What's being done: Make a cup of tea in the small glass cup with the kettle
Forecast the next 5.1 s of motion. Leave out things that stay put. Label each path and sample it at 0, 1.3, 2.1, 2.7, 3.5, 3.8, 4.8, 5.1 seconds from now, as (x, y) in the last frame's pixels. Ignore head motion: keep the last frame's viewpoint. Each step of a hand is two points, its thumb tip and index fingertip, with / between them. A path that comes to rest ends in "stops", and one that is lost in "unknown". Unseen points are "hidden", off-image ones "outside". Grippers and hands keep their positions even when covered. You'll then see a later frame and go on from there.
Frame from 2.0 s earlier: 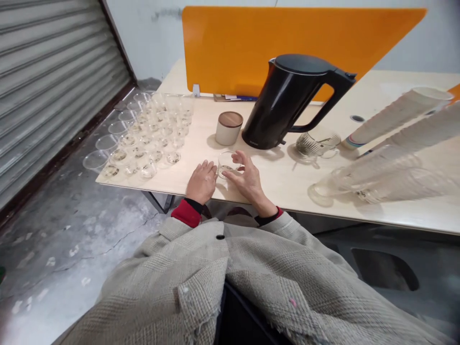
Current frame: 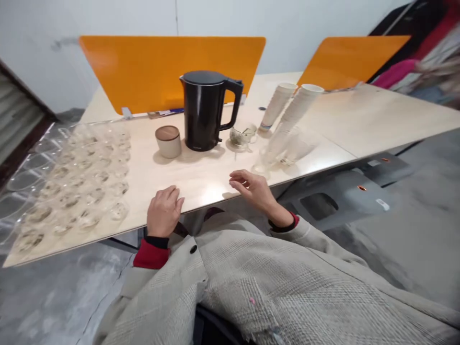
clear plastic cup: hidden (278, 149) (177, 171) stops
beige ceramic tea canister: (169, 145) (169, 145) (169, 145) (169, 145) (171, 142) (186, 131) (180, 194) (181, 192)
round wooden lid: (167, 133) (167, 133) (167, 133) (167, 133) (169, 129) (191, 114) (180, 186) (181, 180)
left hand: (181, 198)/(181, 192) (183, 188)/(182, 186) (161, 188)/(163, 181) (163, 188)/(165, 181) (163, 188)/(164, 181) (161, 188)/(160, 180) (194, 201)/(171, 178) (196, 202)/(171, 179)
right hand: (230, 182)/(229, 178) (277, 149)/(272, 154) (179, 171)/(179, 178) (186, 143)/(179, 136) (165, 139)/(165, 123) (186, 131)/(183, 101) (166, 196)/(179, 175) (172, 183)/(179, 166)

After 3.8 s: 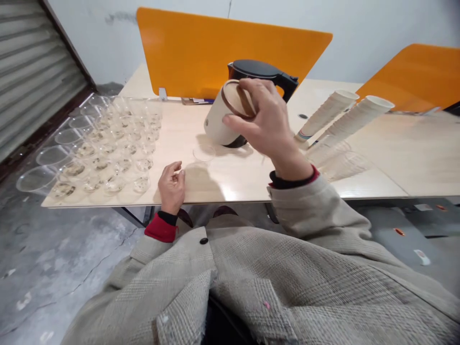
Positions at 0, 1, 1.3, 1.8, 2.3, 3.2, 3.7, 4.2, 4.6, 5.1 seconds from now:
beige ceramic tea canister: (225, 118) (199, 182) (200, 180) (206, 182) (203, 181) (206, 181) stops
round wooden lid: (239, 100) (206, 173) (211, 167) (239, 175) (243, 173) stops
long gold spoon: (281, 135) (281, 135) (281, 135) (281, 135) (281, 135) (300, 128) (233, 170) (224, 173) (230, 161) (231, 161)
left hand: (182, 171)/(182, 164) (211, 192)/(194, 164) (212, 194)/(194, 165) (214, 195)/(193, 167) (211, 193)/(192, 166) (214, 196)/(193, 165) (214, 196)/(194, 165) stops
right hand: (225, 118)/(230, 85) (188, 180)/(203, 162) (198, 169)/(206, 153) (230, 176)/(237, 165) (276, 145)/(284, 138) (315, 126)/(310, 128) (250, 160)/(246, 168) (235, 157)/(235, 169) (255, 142)/(252, 156) (253, 146)/(249, 157)

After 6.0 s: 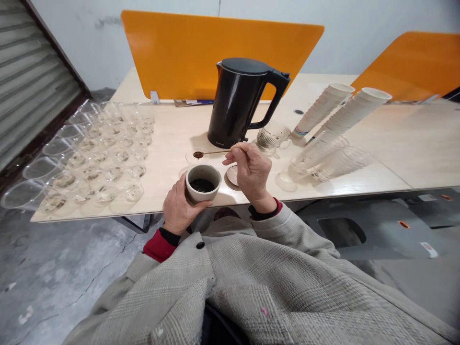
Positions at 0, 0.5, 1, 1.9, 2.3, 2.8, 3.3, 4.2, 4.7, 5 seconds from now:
beige ceramic tea canister: (203, 185) (202, 185) (200, 184) (202, 184) (202, 185) (199, 188) (199, 190) (223, 155) (194, 128) (192, 134)
round wooden lid: (234, 176) (234, 176) (234, 176) (234, 176) (237, 176) (214, 181) (203, 183) (233, 141) (193, 113) (191, 121)
long gold spoon: (217, 152) (218, 151) (313, 117) (277, 133) stops
left hand: (213, 202)/(188, 170) (211, 200)/(187, 171) (209, 198)/(186, 170) (211, 199)/(187, 170) (212, 200)/(187, 171) (214, 203)/(192, 173) (213, 202)/(193, 173) (193, 190)/(183, 168) (190, 180)/(186, 160) (192, 181)/(189, 163)
right hand: (235, 147)/(230, 153) (243, 144)/(236, 149) (360, 113)/(342, 124) (271, 144)/(274, 134) (230, 179)/(235, 163) (204, 192)/(205, 162) (194, 193)/(196, 166) (218, 159)/(220, 122) (186, 126)/(188, 104) (184, 133)/(185, 116)

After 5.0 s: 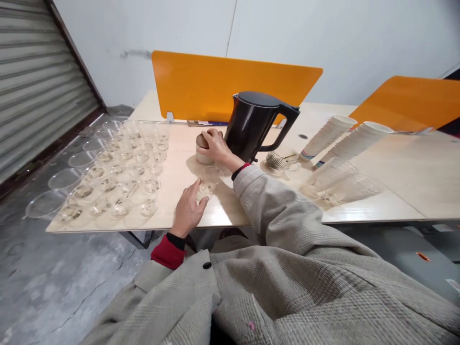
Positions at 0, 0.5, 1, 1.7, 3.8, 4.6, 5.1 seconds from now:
black electric kettle: (251, 126) (251, 126) (251, 126) (251, 126) hidden (287, 200) (283, 200)
left hand: (205, 197)/(202, 179) (206, 197)/(202, 181) (204, 196)/(200, 179) (203, 196)/(194, 176) (208, 195)/(198, 178) (280, 230)/(262, 205) (274, 226)/(260, 210)
right hand: (199, 151)/(200, 135) (199, 149)/(199, 137) (238, 158)/(233, 146) (270, 148)/(266, 145) unknown

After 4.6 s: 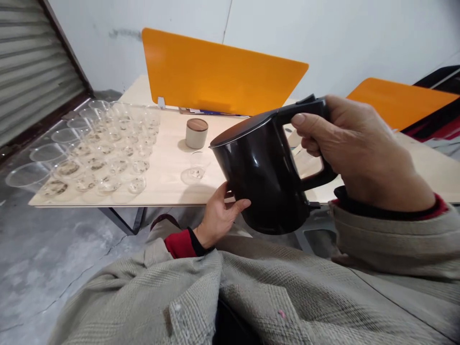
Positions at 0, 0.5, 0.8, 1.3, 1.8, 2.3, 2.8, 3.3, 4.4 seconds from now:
left hand: (253, 198)/(242, 182) (249, 197)/(240, 187) (248, 196)/(240, 189) stops
right hand: (292, 121)/(304, 132) (266, 122)/(275, 129) (263, 122)/(268, 127) (258, 123)/(264, 128) (253, 122)/(261, 127) (251, 121)/(257, 126) (262, 122)/(266, 127) (257, 123)/(262, 128) (253, 124)/(259, 129)

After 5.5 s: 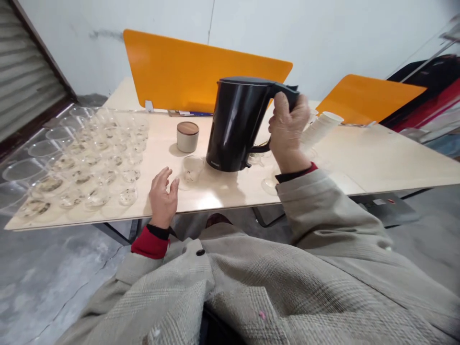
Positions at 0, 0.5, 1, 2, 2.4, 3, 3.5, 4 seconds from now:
left hand: (178, 179)/(174, 172) (177, 179)/(175, 175) (177, 180)/(172, 169) (180, 183)/(181, 165) (179, 183)/(180, 165) (179, 183)/(180, 166) (178, 182)/(179, 165) (174, 179)/(174, 162)

